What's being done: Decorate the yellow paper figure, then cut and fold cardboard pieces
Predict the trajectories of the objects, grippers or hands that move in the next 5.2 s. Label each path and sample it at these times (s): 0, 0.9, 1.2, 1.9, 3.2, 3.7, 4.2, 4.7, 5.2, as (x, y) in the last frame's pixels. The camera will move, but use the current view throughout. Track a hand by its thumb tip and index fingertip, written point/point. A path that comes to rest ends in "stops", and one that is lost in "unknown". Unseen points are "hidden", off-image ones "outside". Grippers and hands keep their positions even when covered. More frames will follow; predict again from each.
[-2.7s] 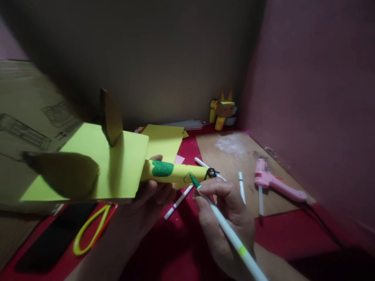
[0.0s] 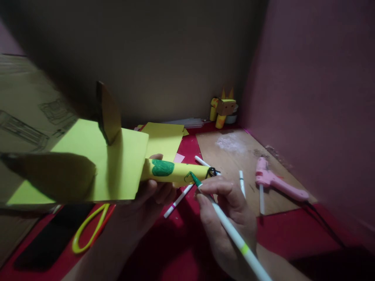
right hand: (201, 198)/(203, 194) (200, 201)/(198, 201) stops

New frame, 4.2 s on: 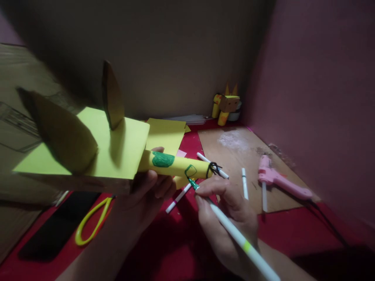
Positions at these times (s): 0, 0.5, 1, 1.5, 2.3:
yellow paper animal figure with cardboard ears: (120, 153) (120, 153) (122, 153) (128, 153) (122, 157)
white marker with green tip: (232, 229) (233, 229) (233, 228) (247, 223) (244, 200)
left hand: (156, 170)/(158, 151) (157, 170)/(158, 152) (159, 171)/(159, 154) (157, 169)/(159, 153) (165, 165)/(163, 156)
right hand: (203, 197)/(199, 198) (204, 196)/(201, 199) (202, 199)/(199, 196) (213, 194)/(215, 190) (206, 183)/(203, 174)

